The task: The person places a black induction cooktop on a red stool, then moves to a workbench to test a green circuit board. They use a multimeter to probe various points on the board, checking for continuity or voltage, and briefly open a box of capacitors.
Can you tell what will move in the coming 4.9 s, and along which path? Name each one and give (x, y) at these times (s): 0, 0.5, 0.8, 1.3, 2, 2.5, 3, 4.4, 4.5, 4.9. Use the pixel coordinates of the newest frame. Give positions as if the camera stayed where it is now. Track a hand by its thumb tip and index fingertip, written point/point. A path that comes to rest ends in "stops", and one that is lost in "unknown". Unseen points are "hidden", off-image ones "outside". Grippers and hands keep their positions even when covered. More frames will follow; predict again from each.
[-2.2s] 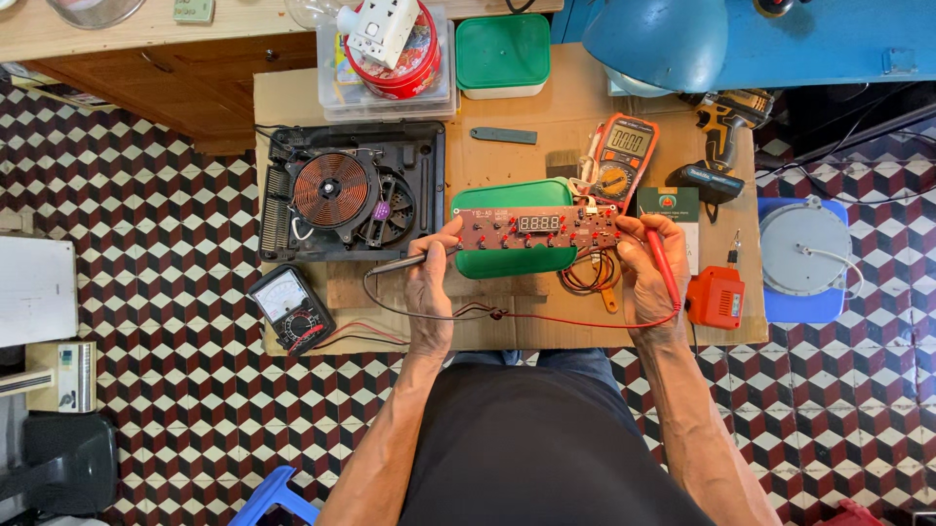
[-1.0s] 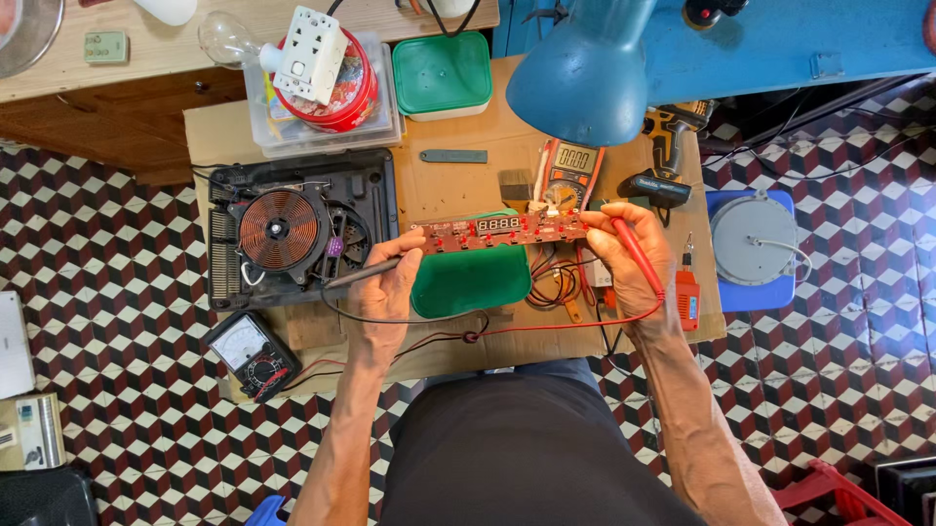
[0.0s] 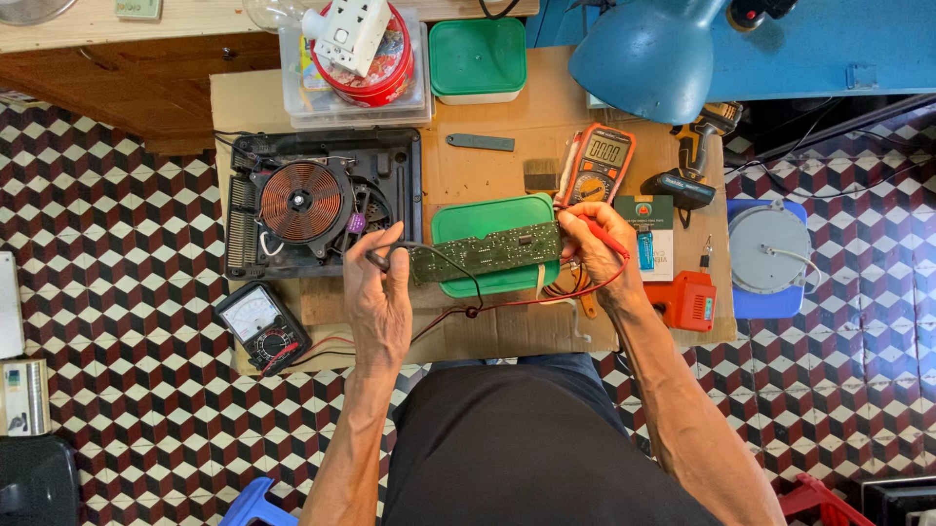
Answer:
black test probe: (380, 260) (496, 214) (488, 222) (498, 221) (513, 216) (512, 213) stops
left hand: (401, 254)/(400, 232) (521, 228)/(515, 194) (521, 210)/(526, 183) (534, 215)/(534, 198) (544, 215)/(543, 205) stops
right hand: (565, 217)/(565, 216) (566, 223)/(569, 214) (565, 222)/(570, 214) (567, 220)/(572, 212) (567, 223)/(572, 213) (567, 223)/(571, 213) (565, 222)/(571, 212) (587, 226)/(592, 215) (586, 227)/(590, 217) (588, 226)/(586, 220)

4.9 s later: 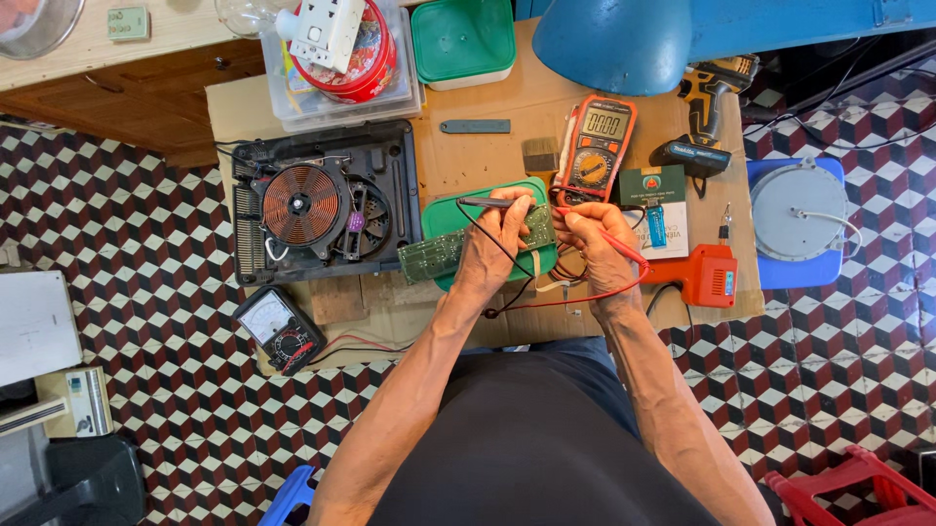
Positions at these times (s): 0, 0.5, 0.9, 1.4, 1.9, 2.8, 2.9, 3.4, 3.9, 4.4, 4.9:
black test probe: (491, 202) (492, 201) (514, 206) (508, 202) (501, 193) (503, 182) (510, 180) (509, 193) stops
left hand: (524, 201)/(529, 197) (524, 201)/(529, 196) (537, 207)/(533, 194) (529, 202)/(528, 193) (531, 194)/(531, 188) (532, 184)/(534, 185) (539, 183)/(540, 183) (543, 191)/(546, 185) stops

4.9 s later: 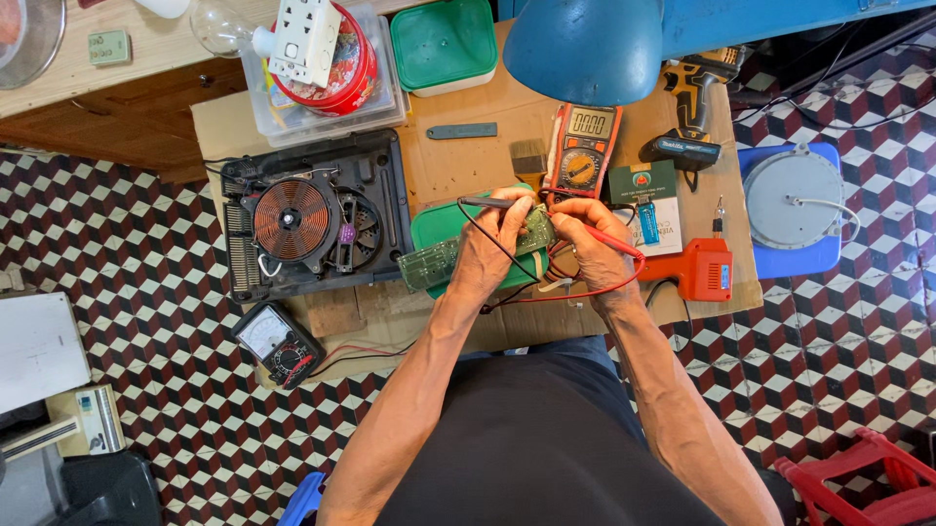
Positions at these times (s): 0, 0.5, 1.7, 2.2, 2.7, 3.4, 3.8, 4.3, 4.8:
long red and green circuit board: (477, 250) (475, 252) (478, 258) (479, 259) (493, 254) (500, 251) stops
black test probe: (493, 202) (494, 209) (489, 213) (496, 212) (519, 208) (532, 204) stops
red test probe: (598, 235) (599, 236) (596, 239) (598, 238) (609, 234) (614, 234) stops
left hand: (525, 203)/(529, 197) (526, 207)/(530, 200) (522, 209)/(526, 201) (526, 209)/(530, 200) (532, 227)/(539, 206) (545, 225)/(550, 202) stops
right hand: (560, 218)/(555, 210) (560, 219)/(554, 211) (558, 222)/(553, 215) (560, 219)/(556, 213) (573, 214)/(572, 206) (579, 213)/(583, 210) stops

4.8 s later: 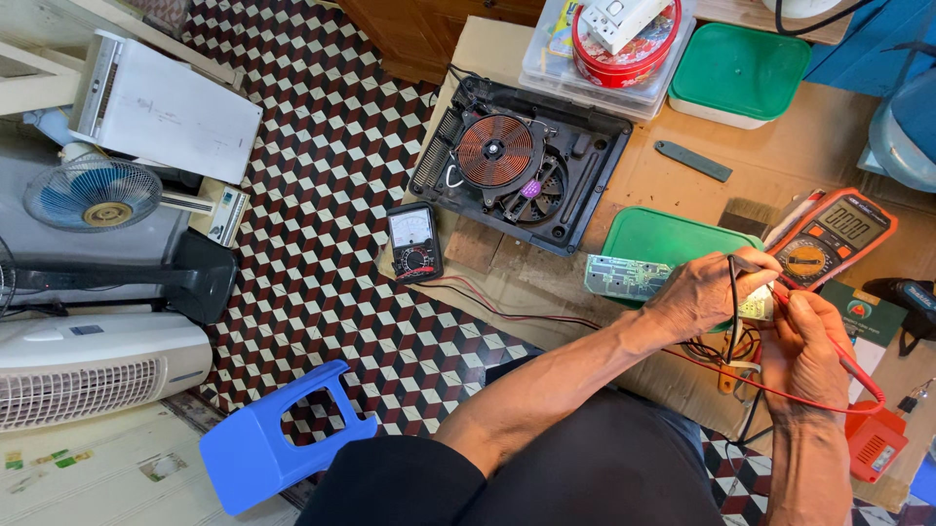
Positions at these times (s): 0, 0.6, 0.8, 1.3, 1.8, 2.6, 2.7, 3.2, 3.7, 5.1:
black test probe: (749, 264) (739, 249) (729, 244) (728, 246) (738, 244) (747, 239) (744, 242) stops
red test probe: (829, 342) (812, 335) stops
left hand: (747, 293)/(775, 274) (754, 267)/(779, 259) (755, 267)/(775, 259) (760, 262)/(770, 254) (768, 261)/(774, 255) (765, 263)/(786, 256) (768, 263)/(782, 256) (774, 256)/(774, 252) stops

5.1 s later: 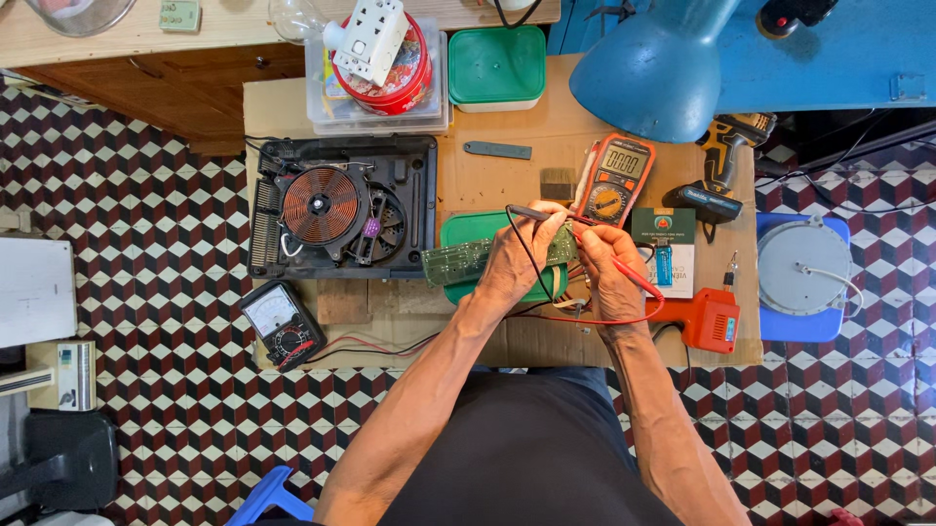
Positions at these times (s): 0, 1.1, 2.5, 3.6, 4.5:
long red and green circuit board: (500, 256) (499, 255) (500, 257) (519, 256) (517, 259)
black test probe: (532, 213) (529, 212) (531, 214) (558, 210) (569, 210)
red test probe: (620, 266) (619, 265) (621, 266) (648, 268) (644, 260)
left hand: (557, 216)/(559, 211) (557, 215)/(559, 210) (558, 215)/(562, 213) (568, 232)/(583, 208) (578, 235)/(587, 210)
right hand: (589, 236)/(587, 230) (588, 234)/(587, 232) (590, 234)/(585, 230) (614, 232)/(607, 230) (618, 230)/(616, 227)

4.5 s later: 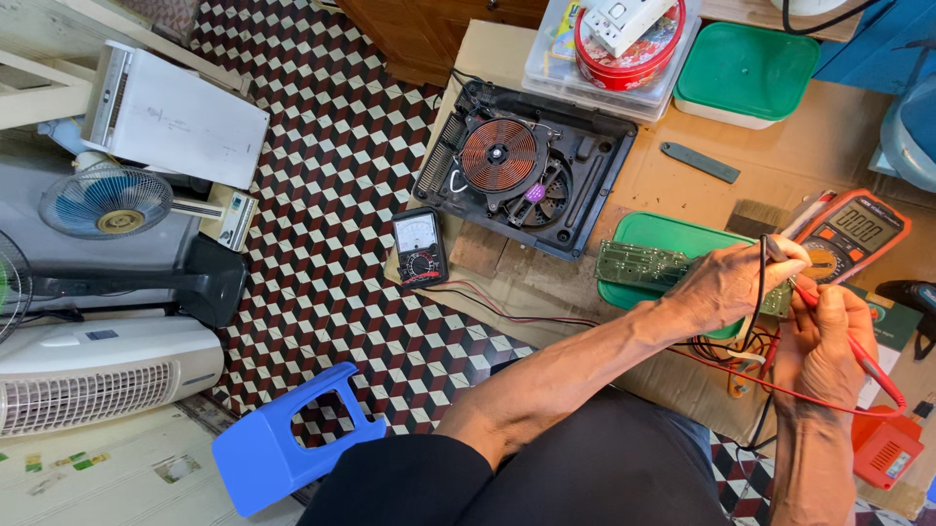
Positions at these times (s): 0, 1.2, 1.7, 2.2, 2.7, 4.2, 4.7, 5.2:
long red and green circuit board: (693, 279) (691, 279) (691, 279) (667, 268) (667, 268) (709, 277) (682, 271) (685, 274)
black test probe: (778, 253) (778, 251) (779, 252) (719, 295) (491, 274) (503, 266) stops
red test probe: (848, 343) (848, 339) (848, 338) (774, 346) (534, 272) stops
left hand: (774, 283)/(804, 261) (778, 278)/(806, 259) (777, 279)/(806, 260) (724, 304)/(734, 292) (497, 282)/(515, 293) (677, 287)/(705, 265) (665, 298)/(680, 259) (719, 324)/(765, 274)
right hand: (831, 297)/(828, 294) (835, 295)/(828, 291) (833, 297)/(828, 292) (774, 298)/(800, 269) (572, 287)/(556, 227) (819, 315)/(834, 299) (782, 293)/(798, 278) (787, 296)/(789, 275)

